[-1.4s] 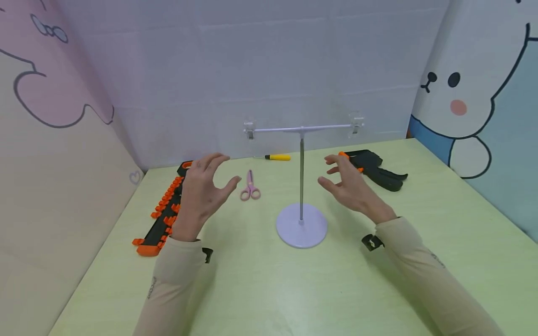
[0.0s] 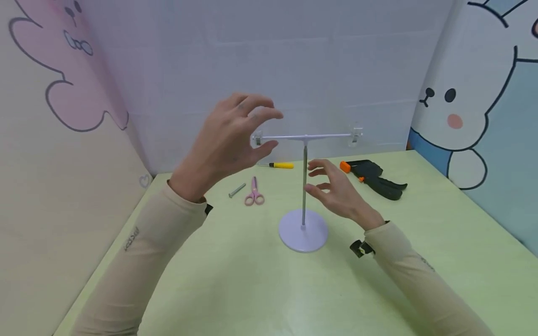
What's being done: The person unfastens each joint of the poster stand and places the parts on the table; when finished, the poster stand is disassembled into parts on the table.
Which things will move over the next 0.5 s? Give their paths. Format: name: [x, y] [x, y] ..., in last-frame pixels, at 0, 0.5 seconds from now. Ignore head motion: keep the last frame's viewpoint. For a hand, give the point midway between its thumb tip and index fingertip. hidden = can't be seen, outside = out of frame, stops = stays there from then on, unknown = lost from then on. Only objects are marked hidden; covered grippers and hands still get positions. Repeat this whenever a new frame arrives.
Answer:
left hand: [276, 131] [296, 137]

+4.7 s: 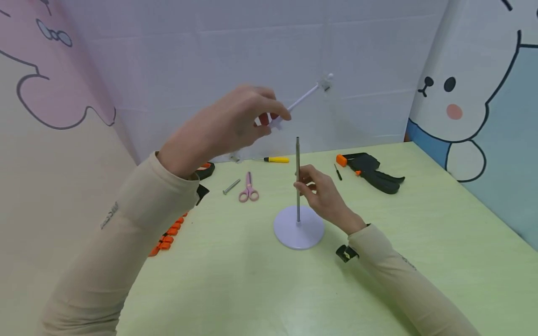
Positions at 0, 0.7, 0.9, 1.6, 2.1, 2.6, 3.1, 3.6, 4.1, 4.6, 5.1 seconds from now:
white crossbar with clear clips: [277, 121] [258, 140] [253, 144] [241, 155] [238, 164] [235, 176] [234, 186] [236, 203] [234, 211] [233, 215] [233, 220]
left hand: [278, 129] [260, 147] [256, 151] [243, 161] [239, 170] [236, 180] [235, 191] [237, 206] [234, 213] [235, 217] [234, 221]

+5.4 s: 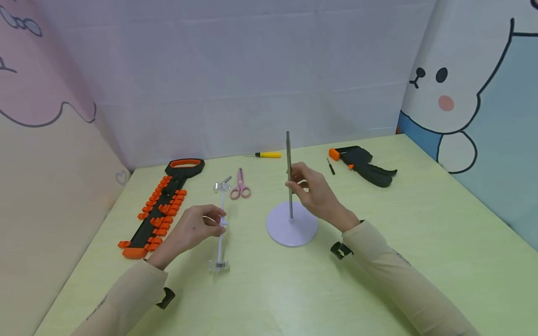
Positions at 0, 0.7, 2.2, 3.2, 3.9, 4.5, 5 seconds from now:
left hand: [224, 223] [224, 227] [219, 232] [257, 220] [283, 228] stops

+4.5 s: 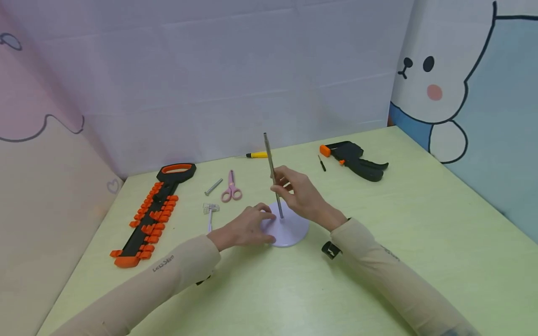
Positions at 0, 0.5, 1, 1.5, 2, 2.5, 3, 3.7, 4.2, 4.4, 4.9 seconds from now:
metal stand pole: [273, 175] [273, 176] [273, 175] [274, 175] [273, 172] [274, 169] [288, 164] [297, 167] [307, 169] [310, 173] [317, 184]
right hand: [269, 184] [270, 185] [270, 185] [271, 185] [270, 182] [271, 178] [287, 172] [292, 173] [302, 174] [305, 175] [311, 181]

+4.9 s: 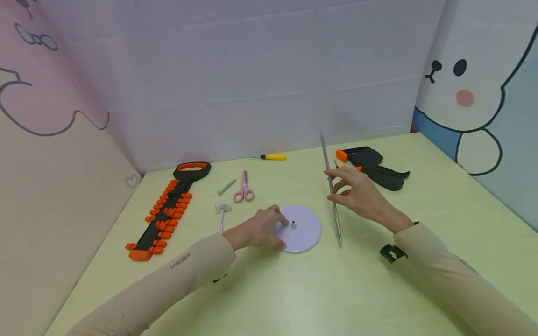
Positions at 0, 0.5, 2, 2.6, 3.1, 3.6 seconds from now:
metal stand pole: [331, 189] [339, 195] [352, 224] stops
right hand: [325, 187] [333, 192] [342, 219] [342, 220] stops

